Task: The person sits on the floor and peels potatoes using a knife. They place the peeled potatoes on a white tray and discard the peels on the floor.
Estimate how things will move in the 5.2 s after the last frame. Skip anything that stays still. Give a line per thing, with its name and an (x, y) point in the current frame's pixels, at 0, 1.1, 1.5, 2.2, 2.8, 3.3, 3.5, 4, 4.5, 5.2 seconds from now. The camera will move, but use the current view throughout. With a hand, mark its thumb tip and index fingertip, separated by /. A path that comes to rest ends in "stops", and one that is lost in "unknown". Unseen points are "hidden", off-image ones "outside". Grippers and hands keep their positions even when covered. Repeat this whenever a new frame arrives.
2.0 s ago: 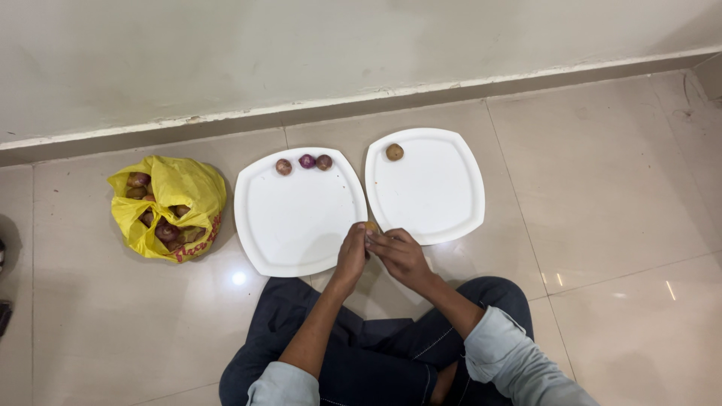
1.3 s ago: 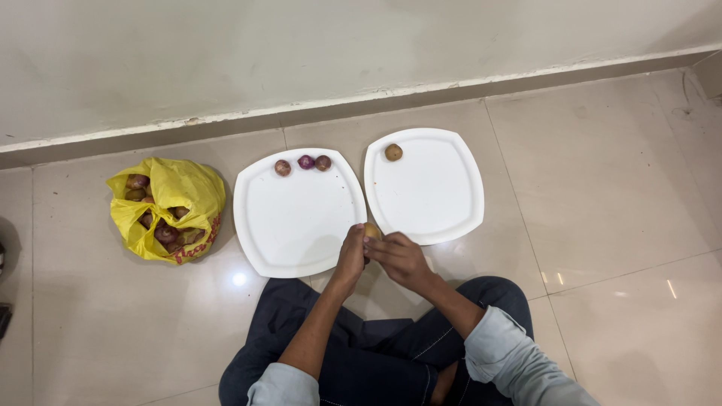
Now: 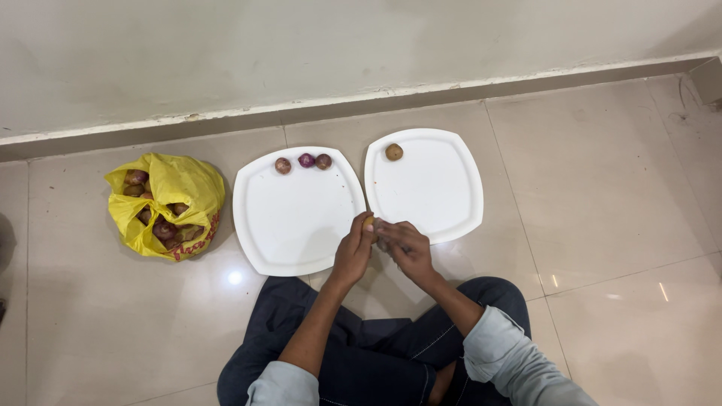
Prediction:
small grey cloth rag: (379, 230) (371, 237) (378, 227) (386, 233) (381, 234) (378, 230) (375, 233) (379, 230) (368, 241) (369, 241)
left hand: (368, 224)/(370, 216) (361, 220)/(374, 231) (359, 221)/(373, 233) (362, 218)/(378, 235) (367, 216)/(376, 233) (356, 219)/(372, 238) (354, 221)/(371, 236) (355, 218)/(376, 235) stops
right hand: (389, 235)/(381, 223) (381, 242)/(371, 236) (384, 239)/(375, 231) (386, 234)/(378, 222) (385, 236)/(377, 222) (384, 239)/(374, 232) (384, 240)/(374, 233) (387, 240)/(376, 233) (382, 243)/(372, 239) (382, 244)/(371, 237)

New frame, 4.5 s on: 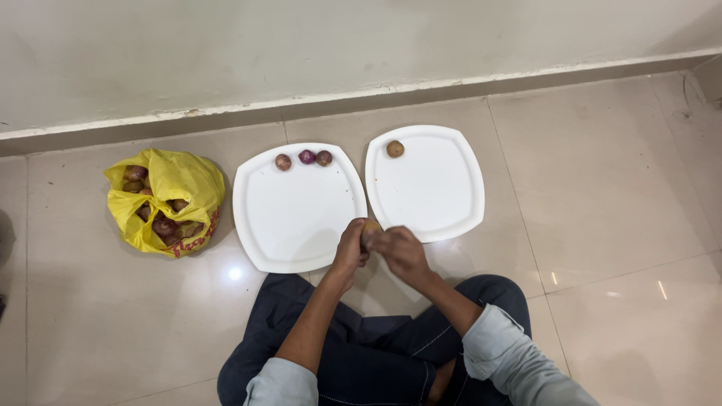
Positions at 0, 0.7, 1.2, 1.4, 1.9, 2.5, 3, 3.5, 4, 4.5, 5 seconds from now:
small grey cloth rag: (368, 241) (368, 241) (383, 228) (384, 232) (387, 243) (380, 230) (381, 231) (382, 231) (369, 242) (377, 243) (389, 237)
left hand: (358, 221)/(375, 230) (361, 225)/(377, 232) (362, 222)/(371, 240) (362, 223)/(372, 238) (355, 219)/(375, 236) (355, 217)/(369, 244) (356, 215)/(371, 235) (357, 220)/(371, 235) (351, 221)/(371, 228) (366, 217)/(373, 218) (364, 217)/(374, 222)
right hand: (382, 244)/(372, 239) (381, 244)/(371, 238) (391, 239)/(381, 226) (387, 236)/(382, 224) (385, 241)/(380, 227) (386, 238)/(375, 229) (375, 251)/(367, 249) (388, 239)/(378, 229) (378, 247)/(370, 242) (386, 243)/(378, 234) (392, 239)/(384, 226)

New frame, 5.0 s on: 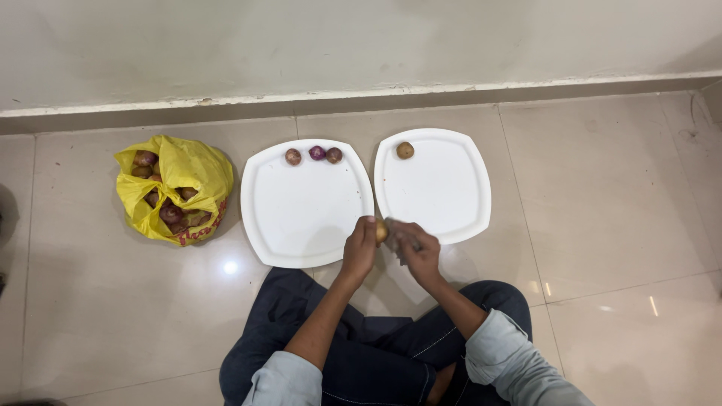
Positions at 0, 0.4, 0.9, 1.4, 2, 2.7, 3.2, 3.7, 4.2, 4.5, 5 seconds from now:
large yellow-brown potato: (380, 230) (378, 226) (375, 234) (375, 229) (372, 232) (385, 234) (397, 162) stops
small grey cloth rag: (395, 237) (382, 237) (387, 231) (377, 241) (386, 228) (412, 203) (465, 192) (466, 192) (437, 195) (433, 199) (426, 201)
left hand: (371, 215)/(380, 221) (368, 215)/(377, 241) (367, 216)/(381, 240) (360, 217)/(378, 237) (357, 216)/(375, 235) (372, 215)/(382, 239) (391, 171)/(386, 158) (367, 165)/(362, 149) (187, 191)/(181, 186) (207, 191)/(190, 184) (177, 180)/(159, 178)
right hand: (398, 238)/(390, 225) (383, 245)/(377, 240) (389, 238)/(383, 226) (384, 246)/(376, 239) (389, 237)/(379, 228) (415, 211)/(407, 192) (470, 180)/(470, 170) (467, 177)/(467, 166) (438, 187)/(437, 174) (434, 190)/(433, 177) (428, 193)/(427, 178)

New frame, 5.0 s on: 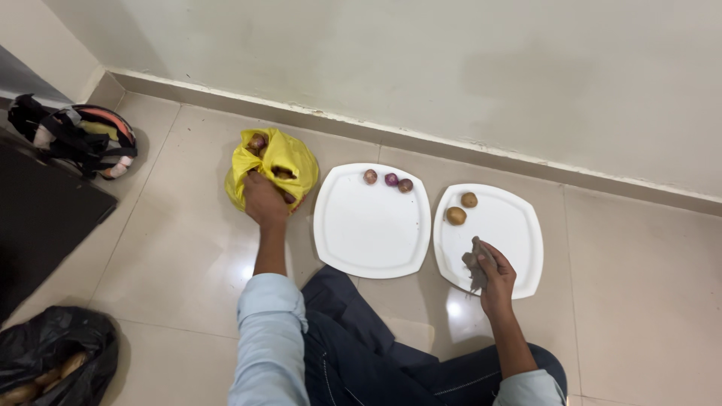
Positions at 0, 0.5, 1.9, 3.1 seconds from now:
small grey cloth rag: (476, 264) (448, 270) (434, 268) (439, 270)
left hand: (268, 181)/(256, 174) (433, 270)/(430, 251) (430, 252)/(435, 257) (432, 255)/(439, 264)
right hand: (481, 257)/(482, 243) (453, 273)/(452, 260) (443, 274)/(440, 261) (444, 274)/(444, 256)

